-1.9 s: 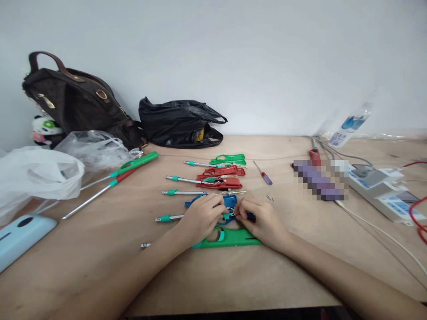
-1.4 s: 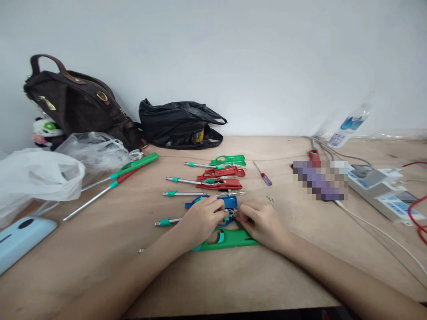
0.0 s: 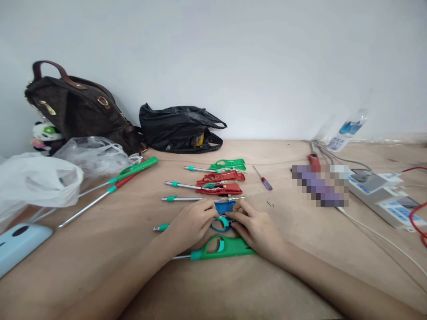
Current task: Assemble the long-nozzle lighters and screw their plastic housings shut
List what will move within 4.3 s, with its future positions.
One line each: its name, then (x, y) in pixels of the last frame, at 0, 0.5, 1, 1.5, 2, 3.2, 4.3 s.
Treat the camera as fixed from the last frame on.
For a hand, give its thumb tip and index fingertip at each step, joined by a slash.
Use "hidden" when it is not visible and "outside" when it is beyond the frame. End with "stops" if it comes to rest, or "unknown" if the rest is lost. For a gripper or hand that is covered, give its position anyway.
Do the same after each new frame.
left hand: (212, 215)/(217, 222) (211, 217)/(216, 224) (210, 217)/(216, 222) (213, 215)/(213, 219) (201, 196)/(202, 199) (211, 214)/(214, 220) (217, 223)/(218, 221)
right hand: (234, 222)/(226, 218) (232, 222)/(225, 221) (234, 221)/(227, 223) (233, 220)/(227, 221) (236, 213)/(229, 215) (228, 214)/(225, 219) (241, 205)/(237, 204)

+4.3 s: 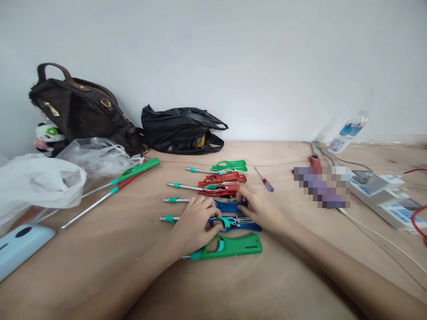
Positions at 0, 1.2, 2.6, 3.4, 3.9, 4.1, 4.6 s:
blue plastic housing half: (225, 206) (237, 219) stops
left hand: (219, 224)/(220, 222) (220, 232)/(218, 222) (221, 232)/(218, 220) (222, 232)/(216, 224) (222, 234)/(217, 223) (224, 232)/(219, 222) (227, 231)/(217, 222)
right hand: (242, 206)/(239, 205) (256, 221)/(242, 213) (247, 222)/(234, 216) (246, 227)/(234, 218) stops

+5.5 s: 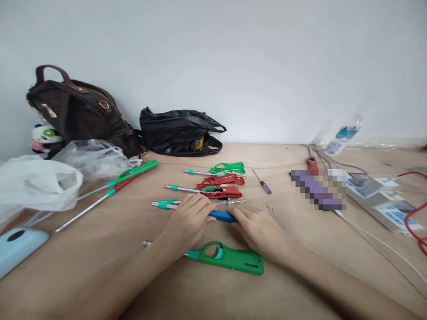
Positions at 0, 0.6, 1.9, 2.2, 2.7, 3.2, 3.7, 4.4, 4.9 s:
blue long-nozzle lighter: (220, 216) (223, 224) (225, 218) (225, 221) (224, 228) (221, 211) (223, 223) stops
blue plastic housing half: (225, 215) (227, 222) (230, 217) (229, 220) (227, 227) (230, 211) (233, 220) (237, 222) (236, 221)
left hand: (217, 214)/(216, 215) (223, 223)/(224, 223) (213, 216)/(215, 215) (216, 219)/(213, 223) (217, 223)/(214, 233) (202, 208)/(207, 212) (226, 223)/(227, 225) (226, 226)/(238, 219) (226, 225)/(238, 217)
right hand: (237, 222)/(230, 220) (230, 226)/(235, 231) (233, 221)/(242, 224) (233, 222)/(241, 226) (232, 227)/(237, 232) (240, 219)/(244, 214) (249, 212)/(250, 211) (274, 206)/(268, 208) (271, 203)/(268, 209)

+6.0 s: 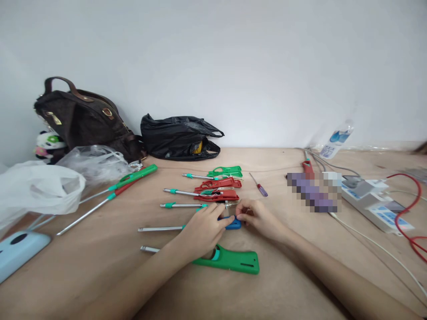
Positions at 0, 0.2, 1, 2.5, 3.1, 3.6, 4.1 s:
small purple-handled screwdriver: (260, 188) (260, 188) (260, 188) (252, 196) (249, 198) (243, 200) (242, 200)
right hand: (239, 218)/(237, 219) (240, 217)/(237, 220) (243, 221)/(236, 229) (260, 187)/(258, 189) (254, 194)/(248, 191) (239, 187)/(242, 191) (241, 189)/(246, 192)

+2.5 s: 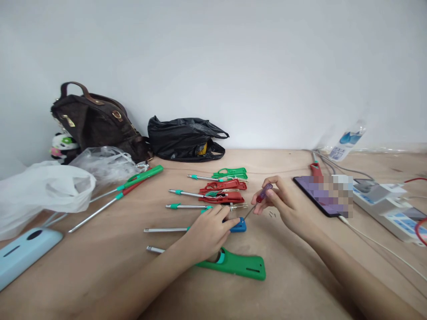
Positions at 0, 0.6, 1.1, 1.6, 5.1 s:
small purple-handled screwdriver: (259, 198) (256, 200) (248, 202) (248, 202) (248, 206)
left hand: (228, 229)/(239, 222) (227, 229)/(240, 223) (227, 226)/(239, 222) (227, 228)/(239, 222) (243, 271)/(247, 257)
right hand: (267, 189)/(265, 191) (260, 196)/(254, 193) (245, 189)/(248, 193) (247, 191)/(252, 195) (247, 195)/(250, 198)

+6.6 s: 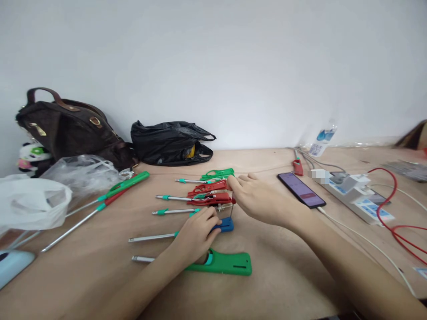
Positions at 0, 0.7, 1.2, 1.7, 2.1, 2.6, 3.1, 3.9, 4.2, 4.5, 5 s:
right hand: (236, 191)/(233, 192) (231, 195)/(236, 195) (230, 194)/(237, 196) (235, 191)/(235, 194) (232, 195)/(236, 198) (234, 194)/(235, 199) (231, 197)/(223, 200) (232, 199)/(237, 199) (232, 204)/(233, 207) (233, 199)/(238, 202) (233, 197)/(235, 196)

